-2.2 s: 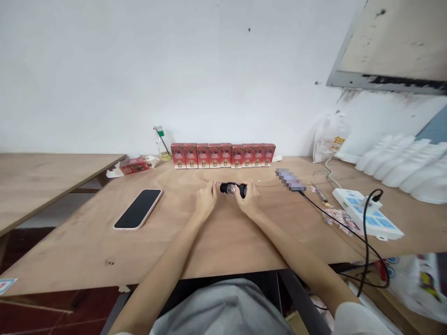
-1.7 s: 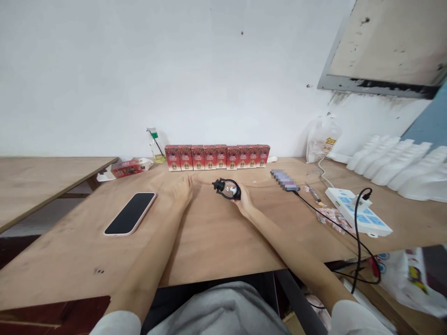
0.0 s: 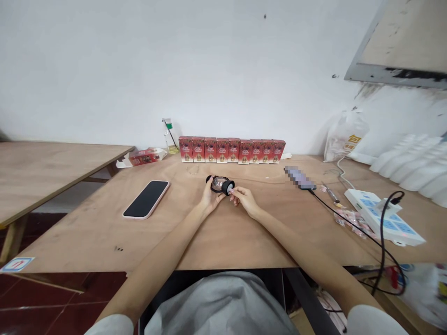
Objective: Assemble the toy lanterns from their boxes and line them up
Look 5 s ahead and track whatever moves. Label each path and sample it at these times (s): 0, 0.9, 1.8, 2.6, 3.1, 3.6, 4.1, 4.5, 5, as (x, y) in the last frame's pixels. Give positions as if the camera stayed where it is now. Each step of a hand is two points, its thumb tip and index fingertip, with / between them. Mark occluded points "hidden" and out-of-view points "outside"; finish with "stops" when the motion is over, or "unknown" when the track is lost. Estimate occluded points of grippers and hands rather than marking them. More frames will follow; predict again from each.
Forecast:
black toy lantern: (220, 184) (224, 183) (221, 183) (223, 183) (224, 183) (224, 183) (207, 178) (212, 180) (217, 184)
left hand: (213, 177)/(221, 180) (232, 186)/(230, 179) (226, 178)/(226, 179) (231, 183)/(229, 181) (232, 183)/(231, 179) (233, 184)/(229, 178) (209, 170)/(209, 174) (209, 171)/(214, 175) (217, 174)/(220, 179)
right hand: (230, 189)/(230, 194) (232, 195)/(234, 196) (229, 197)/(227, 198) (231, 196)/(230, 198) (233, 194)/(232, 196) (234, 193)/(231, 195) (242, 182)/(243, 185) (247, 174)/(248, 177) (232, 194)/(226, 188)

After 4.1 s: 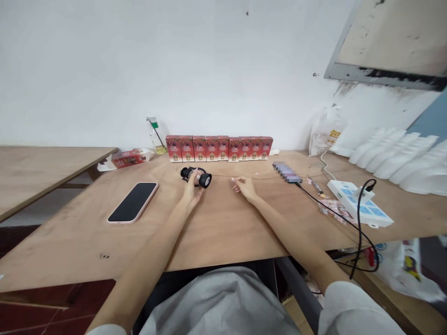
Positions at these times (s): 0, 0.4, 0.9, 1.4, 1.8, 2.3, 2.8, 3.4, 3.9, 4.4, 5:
black toy lantern: (196, 177) (201, 179) (207, 183) stops
left hand: (198, 169)/(199, 173) (198, 170)/(203, 174) (206, 173)/(210, 178) (206, 174)/(209, 179) (208, 176)/(208, 180) (209, 177)/(208, 181) (210, 178)/(208, 181) (208, 177)/(207, 180) (207, 175)/(206, 180) (208, 175)/(207, 180) (211, 177)/(209, 181)
right hand: (232, 179)/(233, 182) (237, 171)/(238, 175) (222, 192)/(216, 186) (221, 193)/(216, 185) (221, 193)/(216, 188) (222, 195)/(216, 190) (221, 194)/(217, 191) (223, 197)/(215, 189) (224, 195)/(215, 186) (224, 194)/(215, 186) (225, 194)/(217, 189)

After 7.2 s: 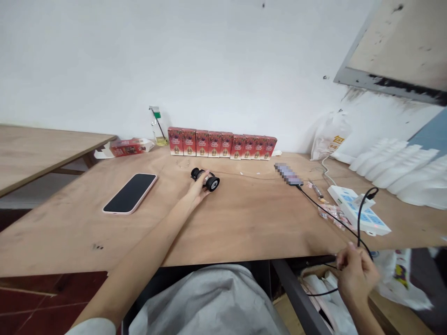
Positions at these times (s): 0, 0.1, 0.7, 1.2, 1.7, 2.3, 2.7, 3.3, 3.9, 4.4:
small translucent battery cover: hidden hidden hidden (230, 221) (248, 169) stops
left hand: (209, 171)/(207, 174) (209, 171)/(207, 174) (210, 171)/(207, 175) (206, 167)/(210, 172) (201, 169)/(209, 172) (205, 170)/(215, 175) (209, 170)/(219, 173) (210, 173)/(218, 174) stops
right hand: (348, 241)/(345, 261) (329, 250)/(330, 273) unknown

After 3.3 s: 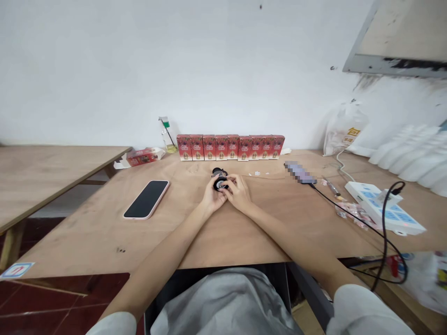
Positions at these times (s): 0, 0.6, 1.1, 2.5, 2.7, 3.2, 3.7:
black toy lantern: (220, 180) (218, 181) (217, 179) (273, 168) stops
left hand: (219, 176)/(226, 177) (218, 177)/(222, 178) (216, 175)/(223, 176) (239, 173)/(234, 182) (246, 174)/(241, 180) (248, 172)/(245, 176) (240, 177)/(238, 170)
right hand: (222, 188)/(221, 186) (222, 189)/(222, 188) (221, 192)/(219, 188) (278, 164)/(275, 165) stops

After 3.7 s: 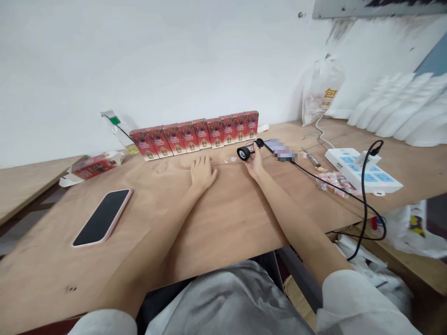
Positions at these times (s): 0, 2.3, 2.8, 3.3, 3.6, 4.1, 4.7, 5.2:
black toy lantern: (249, 150) (187, 150) stops
red lantern box: (143, 144) (142, 146) (138, 149) (148, 145) (194, 169) (180, 165) (198, 166) (197, 162)
right hand: (255, 143)/(250, 145) (142, 147)/(133, 129) (134, 155)/(126, 138) (151, 153)/(168, 137) (204, 171)/(209, 170) (209, 174)/(201, 171) (209, 172)/(208, 173) (220, 164)/(221, 164)

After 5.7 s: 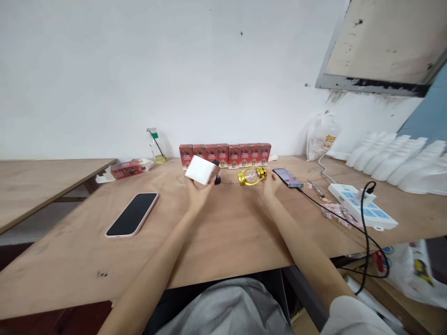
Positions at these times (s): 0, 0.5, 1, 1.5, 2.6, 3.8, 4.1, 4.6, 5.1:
red lantern box: (202, 171) (216, 179) (215, 181) (216, 182) (207, 179) (210, 184) (198, 183) (276, 134) (284, 168)
left hand: (214, 179)/(197, 167) (221, 190)/(214, 174) (218, 191)/(218, 175) (217, 191)/(219, 175) (207, 186)/(206, 172) (214, 188)/(215, 179) (212, 187)/(212, 189) (213, 189)/(217, 175) (211, 191)/(217, 183)

